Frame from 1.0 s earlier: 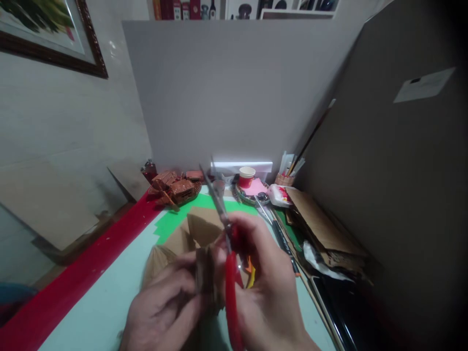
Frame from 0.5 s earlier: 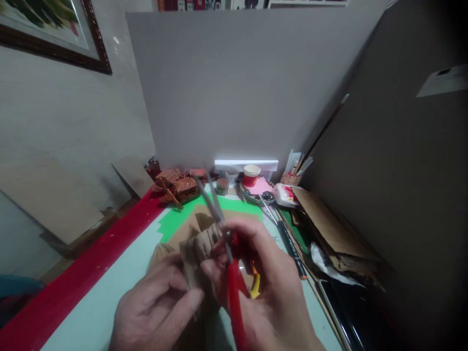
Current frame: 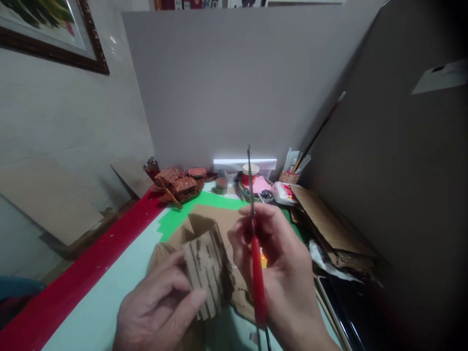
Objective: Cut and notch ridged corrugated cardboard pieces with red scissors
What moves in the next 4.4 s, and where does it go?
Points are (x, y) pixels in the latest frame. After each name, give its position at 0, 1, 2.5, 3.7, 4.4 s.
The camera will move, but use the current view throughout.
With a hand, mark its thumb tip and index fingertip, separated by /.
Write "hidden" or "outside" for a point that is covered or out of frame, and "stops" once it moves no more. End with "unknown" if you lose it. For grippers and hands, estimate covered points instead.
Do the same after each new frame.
red-handled scissors: (254, 239) (260, 236) (206, 263) (224, 255) (279, 217)
ridged corrugated cardboard piece: (206, 273) (209, 274) (167, 252) (206, 277) (215, 273)
left hand: (201, 282)/(198, 311) (204, 278)/(199, 307) (162, 256)/(159, 275) unknown
right hand: (232, 236)/(235, 217) (237, 235)/(242, 211) (222, 268)/(206, 241) (224, 271)/(213, 231) (257, 216)/(267, 197)

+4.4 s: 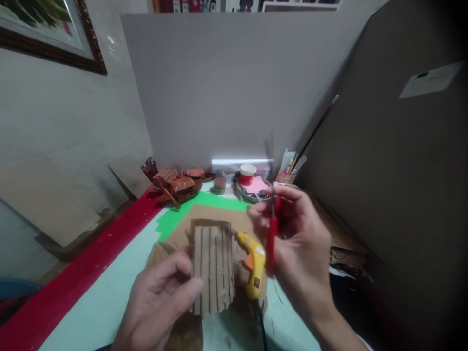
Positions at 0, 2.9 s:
red-handled scissors: (273, 214) (225, 253)
ridged corrugated cardboard piece: (213, 268) (186, 250)
left hand: (206, 272)/(197, 286) (183, 269)/(184, 287)
right hand: (253, 214)/(263, 196) (225, 262)/(215, 253)

